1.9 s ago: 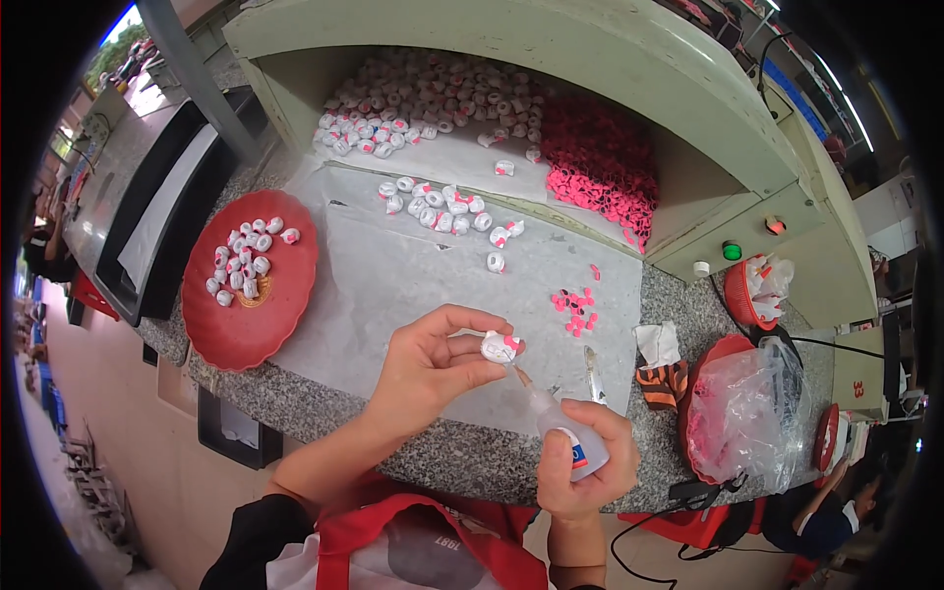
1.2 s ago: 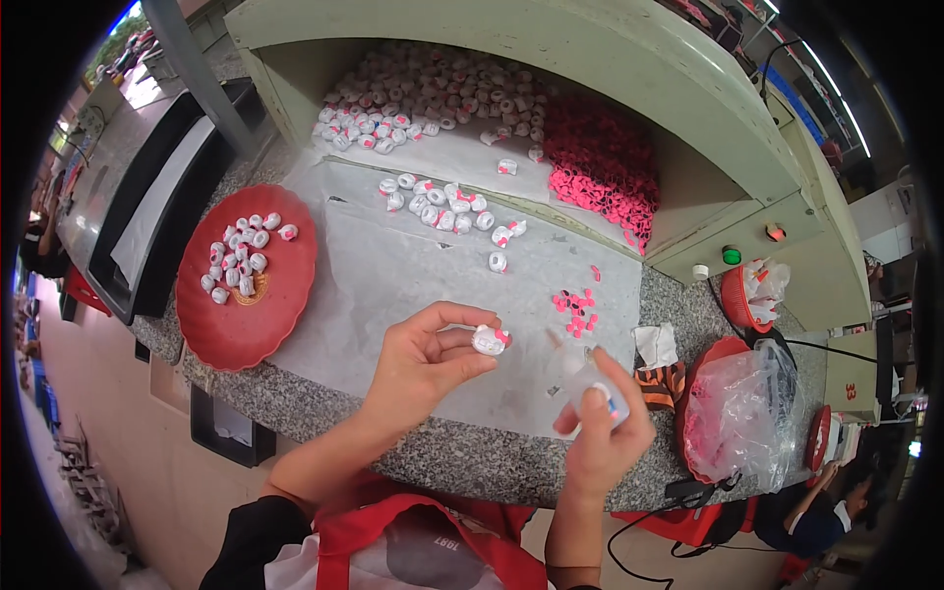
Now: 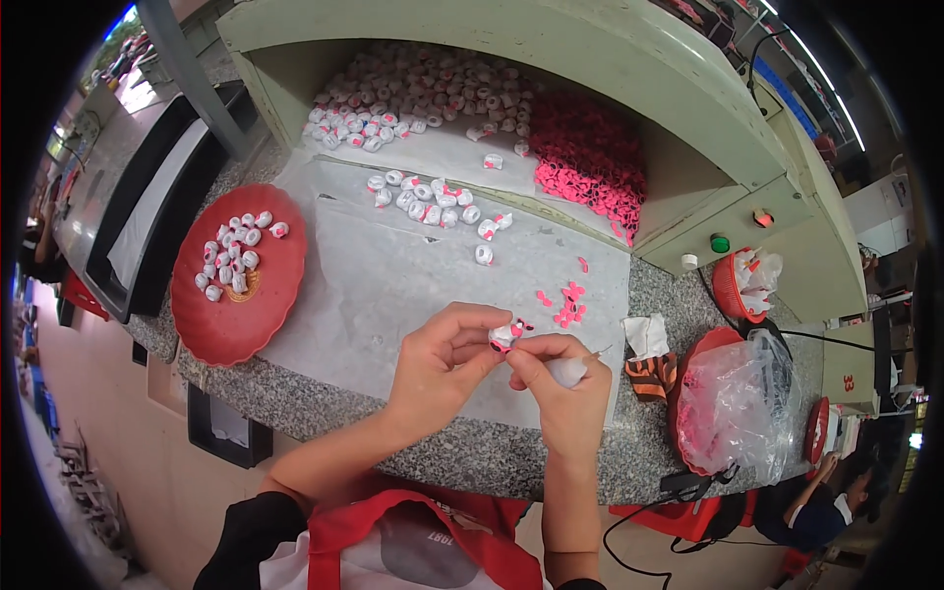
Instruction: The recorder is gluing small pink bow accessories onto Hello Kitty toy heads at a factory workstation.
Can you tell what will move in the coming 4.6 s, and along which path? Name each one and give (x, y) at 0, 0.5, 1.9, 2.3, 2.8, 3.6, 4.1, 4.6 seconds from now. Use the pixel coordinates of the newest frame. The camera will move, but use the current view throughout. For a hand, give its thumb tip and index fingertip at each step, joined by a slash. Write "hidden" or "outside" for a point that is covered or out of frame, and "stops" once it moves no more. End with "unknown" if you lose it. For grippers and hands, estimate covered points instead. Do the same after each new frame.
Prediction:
clear glue bottle with blue label: (569, 370) (565, 386) (526, 365) (461, 343) (510, 374) (571, 435) (563, 430) (559, 430)
white Hello Kitty toy head: (504, 338) (507, 349) (479, 339) (430, 320) (278, 228) stops
white Hello Kitty toy head: hidden hidden hidden hidden (409, 196) (495, 341) (493, 339) (486, 337)
left hand: (497, 355)/(502, 318) (493, 363)/(507, 328) (451, 345)/(463, 322) (388, 320)/(406, 303) (407, 225)/(413, 206) (488, 360)/(493, 312) (486, 359)/(487, 314) (478, 356)/(483, 314)
right hand: (515, 357)/(524, 349) (514, 365)/(526, 349) (469, 357)/(490, 332) (414, 331)/(430, 312) (467, 363)/(482, 341) (557, 436)/(584, 402) (540, 428)/(564, 401) (535, 426)/(559, 402)

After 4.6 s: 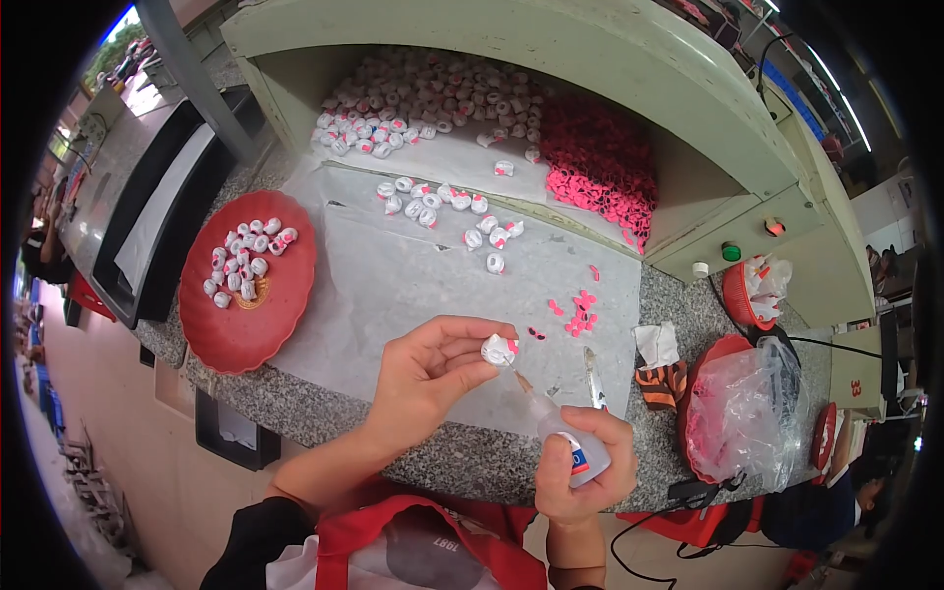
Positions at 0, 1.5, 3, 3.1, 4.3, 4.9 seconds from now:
clear glue bottle with blue label: (571, 442) (579, 380) (559, 400) (563, 397) (547, 372) (586, 389)
white Hello Kitty toy head: (499, 350) (498, 340) (513, 363) (515, 363) (257, 263) (257, 263)
white Hello Kitty toy head: (392, 205) (392, 205) (392, 205) (392, 205) (396, 198) (458, 275)
left hand: (491, 368)/(496, 326) (490, 359)/(491, 323) (491, 352)/(504, 332) (492, 354)/(504, 333) (403, 214)/(397, 203) (455, 283)/(464, 259)
right hand: (547, 439)/(571, 415) (533, 361)/(540, 351) (513, 381)/(533, 354) (512, 383)/(533, 353) (522, 380)/(546, 342) (575, 397)/(598, 364)

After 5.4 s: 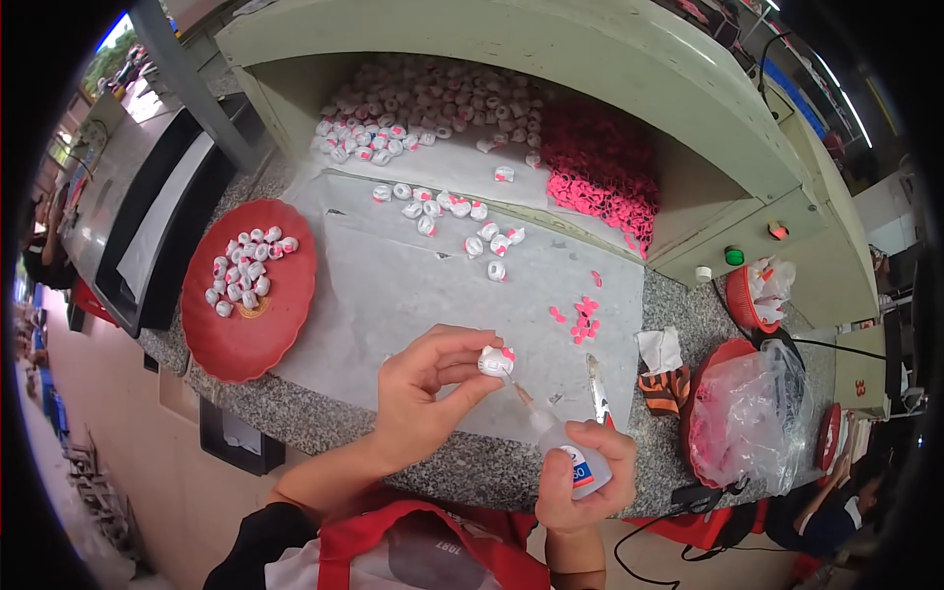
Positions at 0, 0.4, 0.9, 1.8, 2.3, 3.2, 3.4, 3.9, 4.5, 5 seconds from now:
clear glue bottle with blue label: (571, 456) (561, 456) (566, 455) (572, 461) (596, 404) (580, 399) (571, 405) (569, 406) (556, 410) (557, 411)
white Hello Kitty toy head: (496, 361) (495, 366) (495, 363) (486, 359) (481, 357) (513, 363) (511, 364) (514, 368) (499, 373) (490, 398)
right hand: (547, 446)/(580, 422) (541, 443)/(569, 420) (545, 450)/(568, 427) (551, 451)/(581, 430) (584, 415)/(592, 389) (527, 379)/(536, 370) (521, 384)/(533, 368) (525, 383)/(533, 369) (511, 394)/(521, 375) (493, 409)/(512, 384)

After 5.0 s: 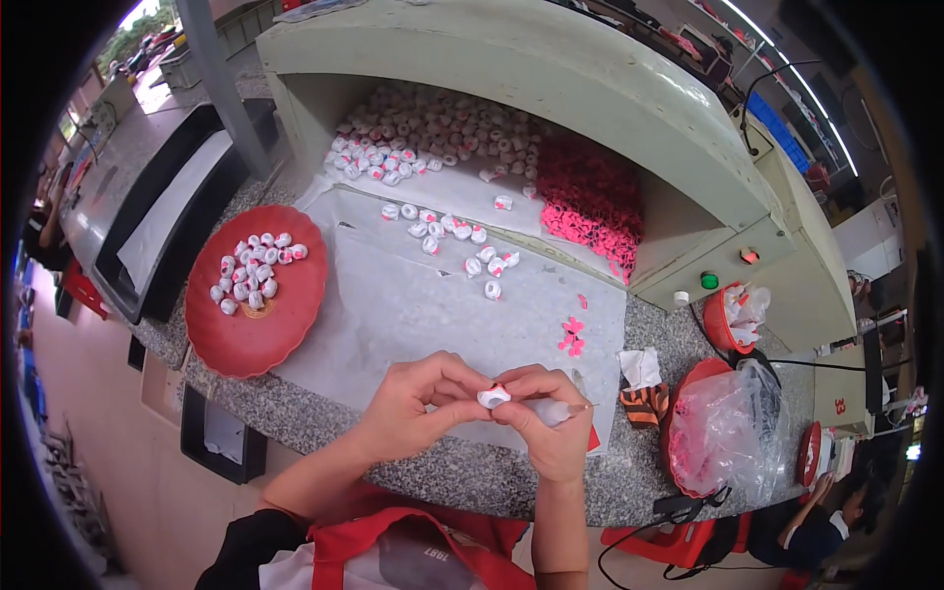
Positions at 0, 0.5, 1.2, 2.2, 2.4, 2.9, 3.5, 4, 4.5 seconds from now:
clear glue bottle with blue label: (552, 412) (505, 375) (569, 436) (547, 447) (550, 449) (548, 448) (552, 450) (556, 452) (606, 374)
white Hello Kitty toy head: (494, 397) (295, 274) hidden hidden hidden hidden hidden hidden hidden
white Hello Kitty toy head: (431, 245) (431, 245) (496, 348) (487, 362) (490, 364) (486, 361) (491, 364) (487, 362) (506, 370)
left hand: (476, 411)/(482, 379) (298, 291)/(297, 273) (495, 375)/(498, 330) (483, 378)/(486, 345) (484, 380)/(487, 347) (482, 379)/(485, 347) (488, 388)/(485, 345) (486, 389)/(482, 346) (497, 394)/(501, 356)
right hand: (494, 409)/(512, 387) (464, 367)/(479, 351) (548, 437)/(576, 405) (524, 440)/(548, 415) (525, 439)/(552, 414) (525, 440)/(544, 418) (529, 440)/(553, 417) (535, 443)/(555, 421) (591, 367)/(593, 360)

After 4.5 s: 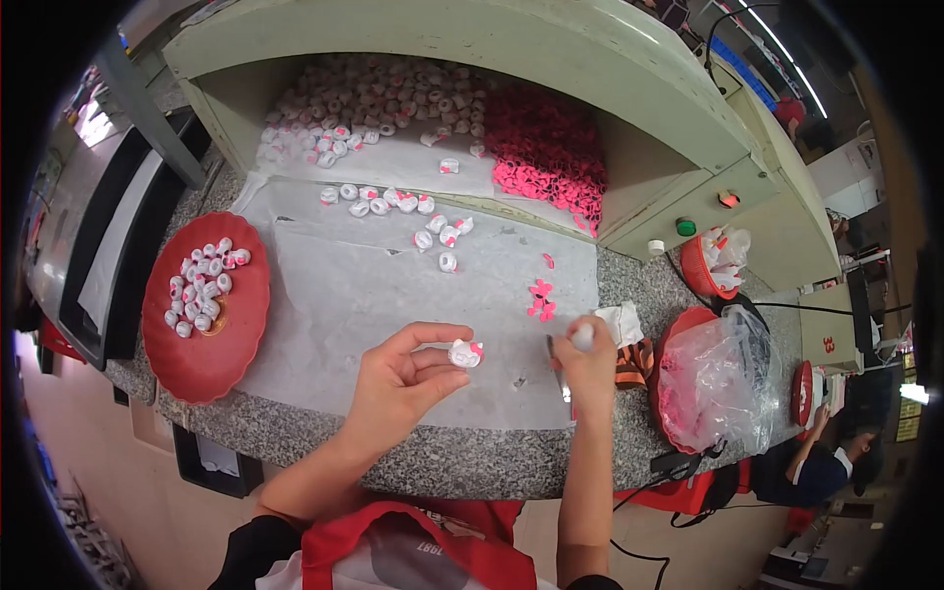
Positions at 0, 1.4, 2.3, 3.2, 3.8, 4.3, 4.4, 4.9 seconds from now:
clear glue bottle with blue label: (583, 336) (544, 377) (530, 388) (455, 365) (506, 380) (539, 401) (543, 423) (527, 438)
white Hello Kitty toy head: (466, 353) (464, 351) (467, 359) (383, 357) hidden hidden hidden hidden
white Hello Kitty toy head: (423, 240) (423, 240) (423, 240) (423, 240) (420, 239) (430, 345) (433, 346) (446, 353)
left hand: (461, 379)/(461, 336) (457, 368)/(461, 330) (456, 369)/(470, 340) (390, 380)/(386, 347) (431, 240)/(420, 224) (435, 357)/(436, 314) (441, 370)/(445, 324) (449, 371)/(448, 335)
right hand: (565, 330)/(568, 322) (486, 366)/(494, 356) (483, 374)/(488, 358) (403, 362)/(414, 352) (474, 385)/(494, 354) (517, 411)/(539, 373) (517, 433)/(546, 387) (503, 439)/(528, 410)

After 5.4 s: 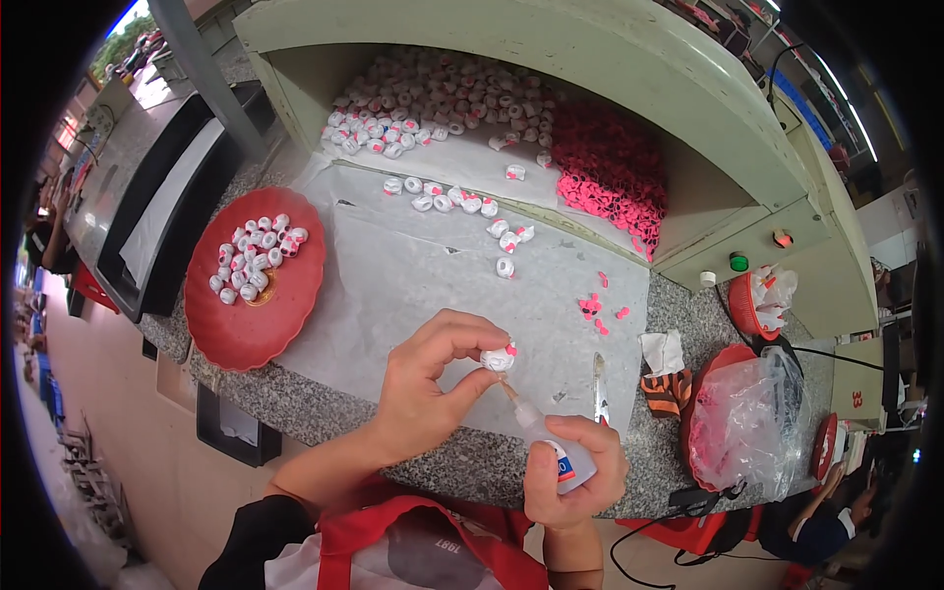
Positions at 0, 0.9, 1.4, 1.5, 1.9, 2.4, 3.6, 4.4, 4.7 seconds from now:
clear glue bottle with blue label: (558, 450) (573, 449) (630, 388) (642, 380) (635, 364) (574, 408) (558, 400) (557, 375) (605, 408)
white Hello Kitty toy head: (499, 358) (497, 358) (488, 352) (500, 360) (523, 359) (517, 373) (478, 392) (290, 306) (290, 306)
white Hello Kitty toy head: (504, 267) (504, 267) (504, 267) (504, 267) (504, 267) (504, 267) (504, 267) (498, 259) (517, 313)
small pink bow: hidden hidden hidden hidden (594, 335) (520, 373) (496, 368) hidden hidden
left hand: (488, 373)/(498, 341) (493, 379)/(497, 339) (482, 378)/(490, 338) (485, 381)/(494, 340) (502, 380)/(510, 338) (501, 389)/(517, 351) (478, 399)/(483, 363) (500, 270)/(496, 249) (510, 332)/(521, 297)
right hand: (537, 446)/(557, 421) (554, 445)/(574, 423) (618, 386)/(618, 376) (636, 369)/(633, 362) (594, 346)/(601, 342) (526, 387)/(539, 376) (498, 394)/(513, 366) (536, 379)/(565, 351) (598, 407)/(608, 377)

